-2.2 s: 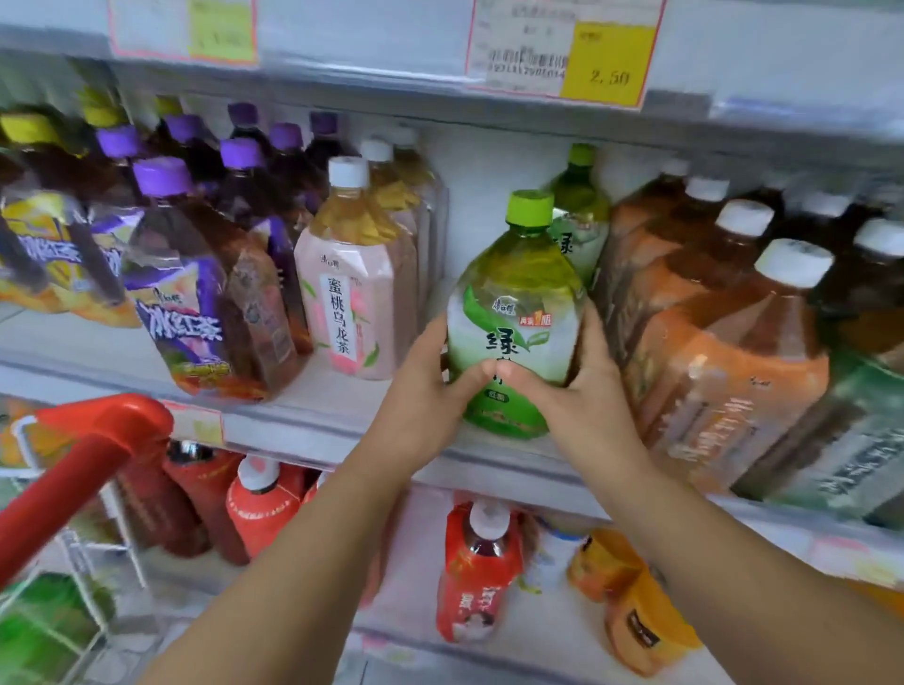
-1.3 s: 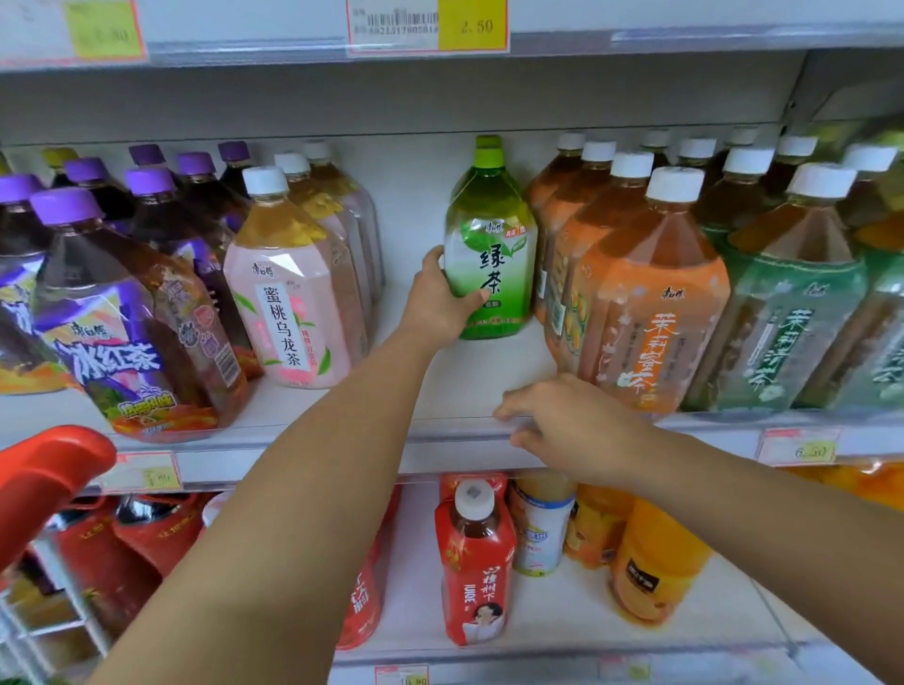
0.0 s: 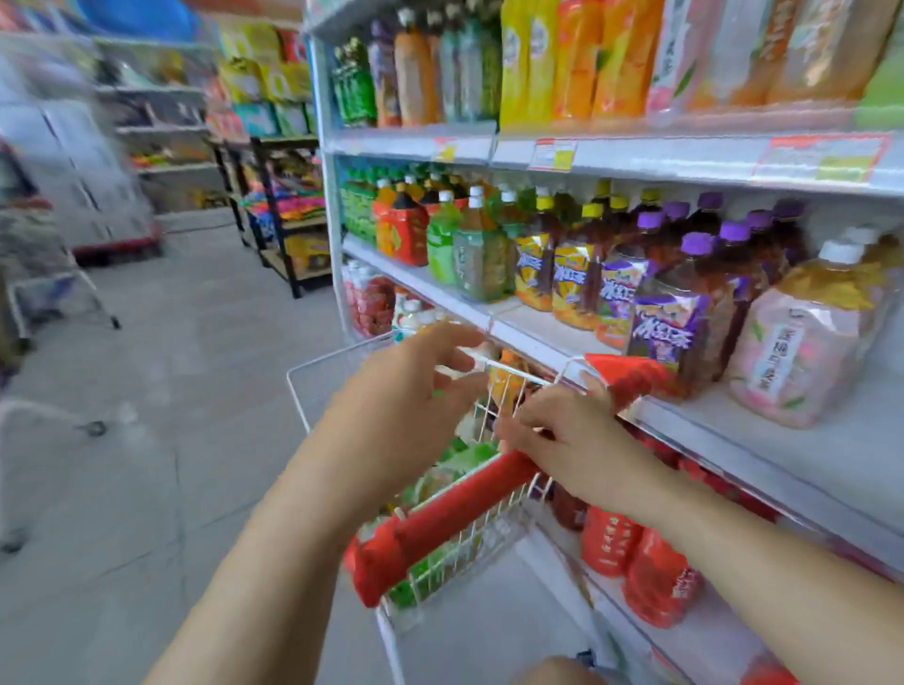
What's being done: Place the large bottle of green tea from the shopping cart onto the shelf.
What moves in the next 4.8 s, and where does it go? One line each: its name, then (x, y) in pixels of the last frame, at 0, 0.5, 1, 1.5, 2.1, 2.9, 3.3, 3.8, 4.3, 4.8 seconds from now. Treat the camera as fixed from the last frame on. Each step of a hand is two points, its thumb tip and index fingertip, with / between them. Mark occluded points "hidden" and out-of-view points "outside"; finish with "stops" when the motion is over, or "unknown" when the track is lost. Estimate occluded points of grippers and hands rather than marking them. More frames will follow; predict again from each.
large green tea bottle: hidden (451, 479) (451, 479) (411, 528) (410, 528) (483, 356) (774, 387) outside outside outside
small white shopping cart with red handle: (431, 473) (413, 470) (345, 541) (322, 532) (326, 528) (465, 404) stops
left hand: (489, 366)/(497, 333) (414, 482)/(403, 498) (416, 517)/(418, 508) (418, 526)/(390, 522) (427, 517)/(407, 521) (469, 406)/(472, 319) (735, 434)/(790, 355) (880, 443)/outside (873, 436)/outside outside
right hand: (491, 417)/(514, 450) (503, 427)/(525, 455) (494, 442)/(528, 460) (511, 415)/(496, 400) (517, 423)/(497, 403) (524, 406)/(533, 277) (769, 444)/(765, 305) outside outside outside

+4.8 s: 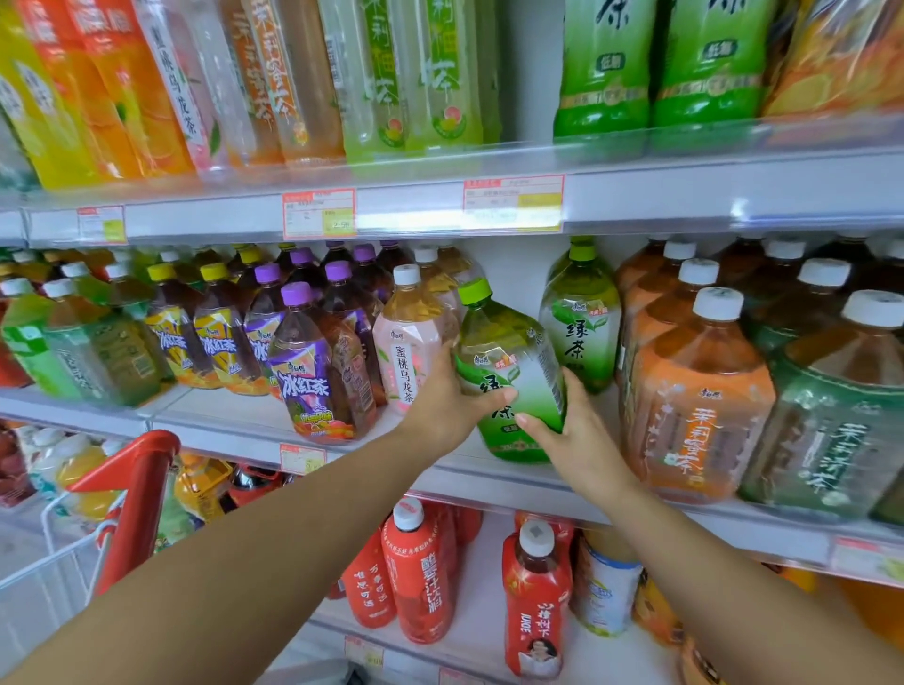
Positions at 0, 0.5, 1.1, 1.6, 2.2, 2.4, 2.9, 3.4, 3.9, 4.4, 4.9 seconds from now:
large green tea bottle: (508, 376) (542, 380) (552, 369) (581, 352) (560, 353) stops
small white shopping cart with red handle: (64, 579) (64, 579) (64, 579) (64, 579) (64, 579) (64, 579) outside outside outside outside outside
left hand: (512, 393)/(478, 346) (556, 403)/(505, 346) (577, 404)/(516, 346) (584, 392)/(543, 338) (380, 429)/(368, 414) (164, 479)/(182, 439) outside outside outside outside outside
right hand: (510, 413)/(543, 359) (554, 441)/(592, 378) (601, 512)/(573, 443) (619, 522)/(571, 453) (368, 448)/(350, 438) (159, 505)/(136, 485) (72, 591)/(12, 591) outside outside outside outside

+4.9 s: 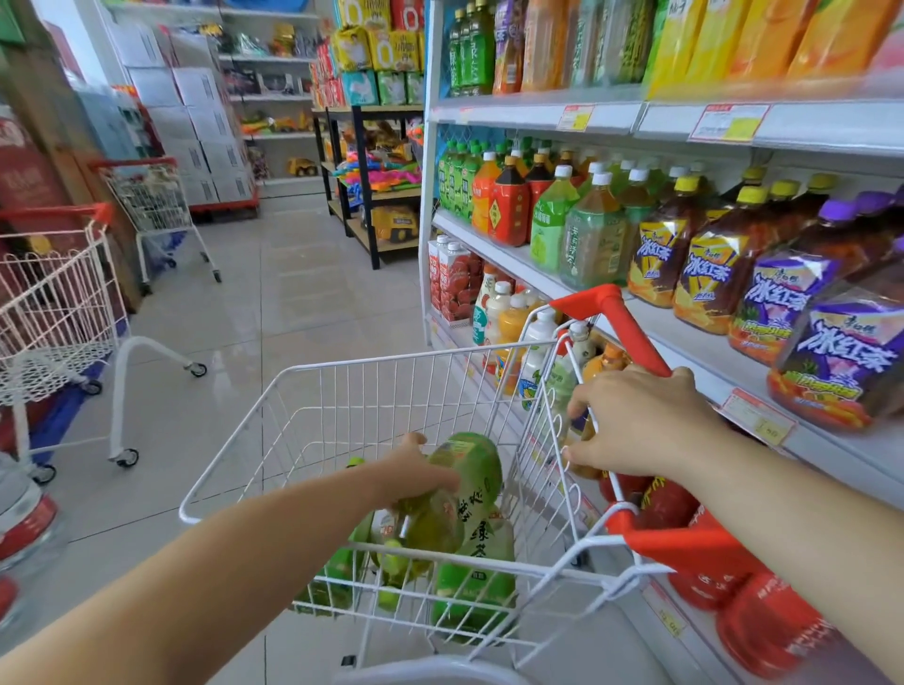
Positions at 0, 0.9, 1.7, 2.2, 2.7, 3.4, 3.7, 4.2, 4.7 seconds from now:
large green tea bottle: (449, 494) outside outside outside outside outside outside outside outside
small white shopping cart with red handle: (417, 487) (518, 395) stops
left hand: (456, 489)/(431, 442) (716, 360)/(883, 267) outside outside outside outside outside outside outside
right hand: (556, 439)/(565, 412) outside/(814, 292) outside outside outside outside outside outside outside

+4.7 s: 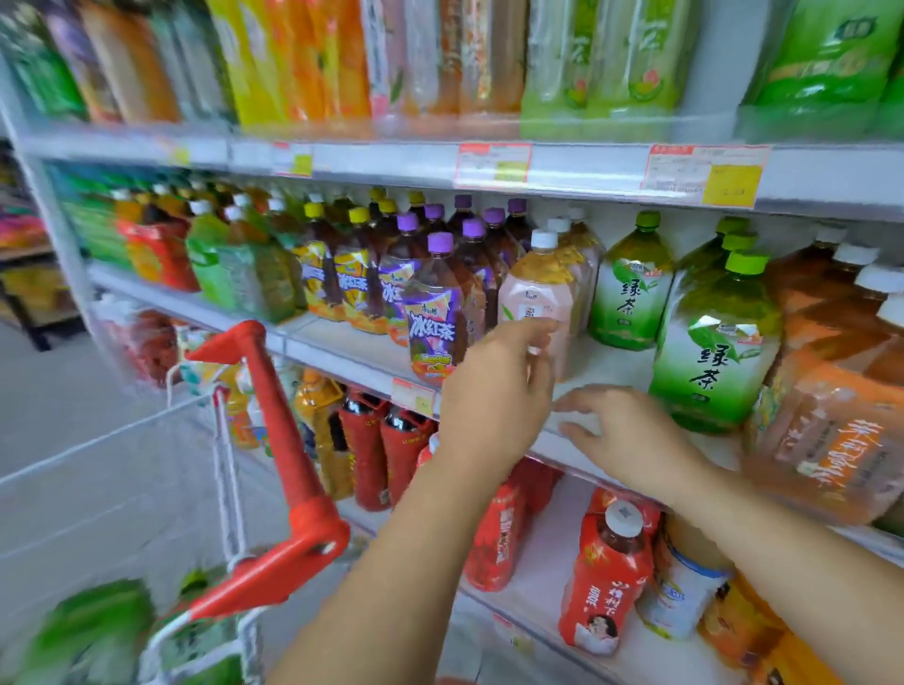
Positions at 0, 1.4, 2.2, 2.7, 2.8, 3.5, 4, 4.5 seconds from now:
large green tea bottle: hidden outside outside outside outside (260, 329) (589, 340) (600, 321)
small white shopping cart with red handle: (120, 551) (113, 671) (178, 607) (199, 598) (277, 478) stops
left hand: (540, 350)/(558, 318) (4, 680)/(19, 640) outside outside outside (383, 366)/(284, 242) (609, 374)/(554, 296) (608, 378)/(567, 301)
right hand: (560, 418)/(547, 403) (54, 629)/(78, 603) outside outside outside (311, 194)/(310, 181) (602, 315)/(627, 291) (570, 345)/(634, 276)

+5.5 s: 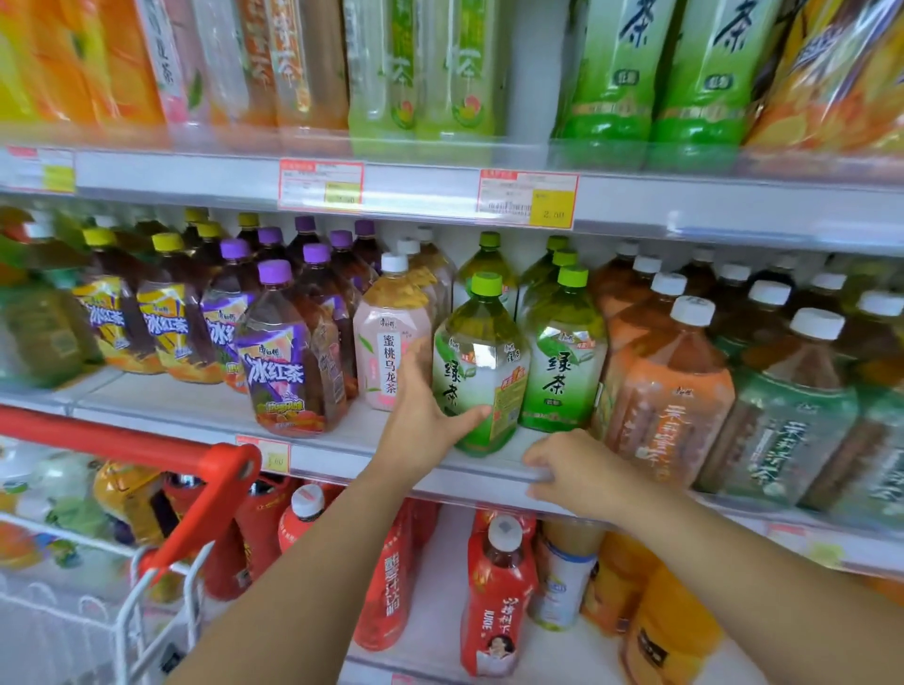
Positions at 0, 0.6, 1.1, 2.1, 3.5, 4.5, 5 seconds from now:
large green tea bottle: (479, 367) (482, 354) (482, 371) (477, 324) (458, 345) stops
small white shopping cart with red handle: (85, 607) (85, 607) (85, 607) (85, 607) outside outside outside
left hand: (492, 413)/(439, 333) (499, 338)/(446, 262) (516, 375)/(470, 267) (495, 396)/(490, 357) outside outside outside
right hand: (526, 486)/(518, 467) (544, 459)/(520, 459) (545, 464)/(518, 461) (553, 478)/(508, 445) outside outside outside

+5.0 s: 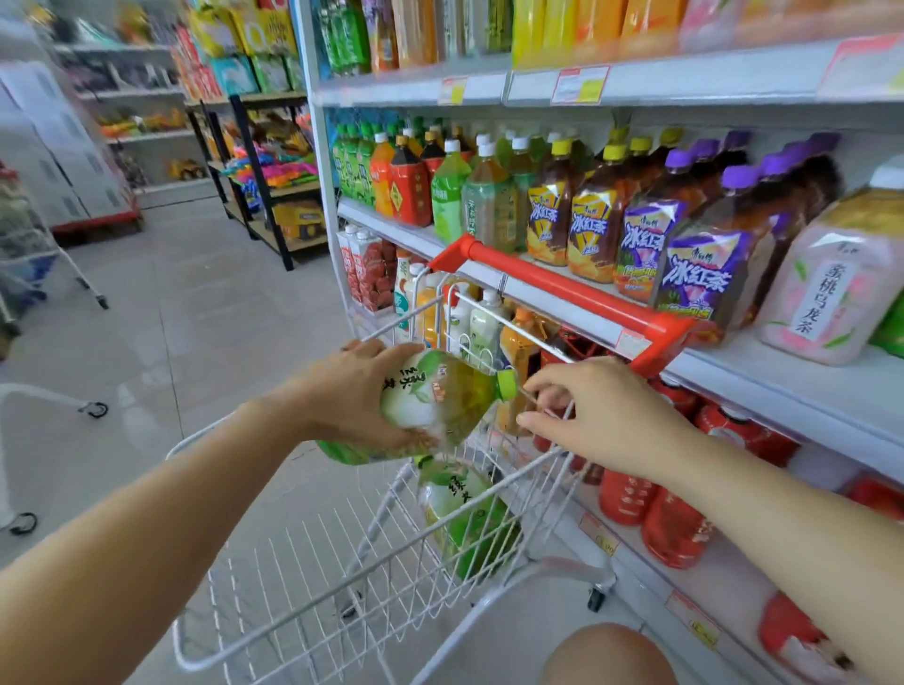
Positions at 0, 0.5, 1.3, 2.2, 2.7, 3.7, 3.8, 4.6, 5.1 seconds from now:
large green tea bottle: (410, 405) outside outside outside outside hidden hidden hidden hidden
large green tea bottle: (468, 514) (468, 514) (468, 514) (468, 514) (468, 514) (468, 514) (468, 514) (471, 506) (431, 465)
small white shopping cart with red handle: (381, 508) (540, 381) (540, 381) (540, 381) (540, 381) (540, 381) (540, 381) (357, 485) (372, 485)
left hand: (422, 439)/(425, 342) outside/(842, 164) outside (903, 386)/outside outside (429, 432)/(426, 409) (436, 449)/(429, 425) (465, 478)/(440, 477) (451, 460)/(420, 408)
right hand: (509, 409)/(513, 384) (893, 284)/outside outside outside outside (474, 403)/(468, 361) (472, 425)/(473, 378) (462, 452)/(463, 407) (468, 436)/(469, 394)

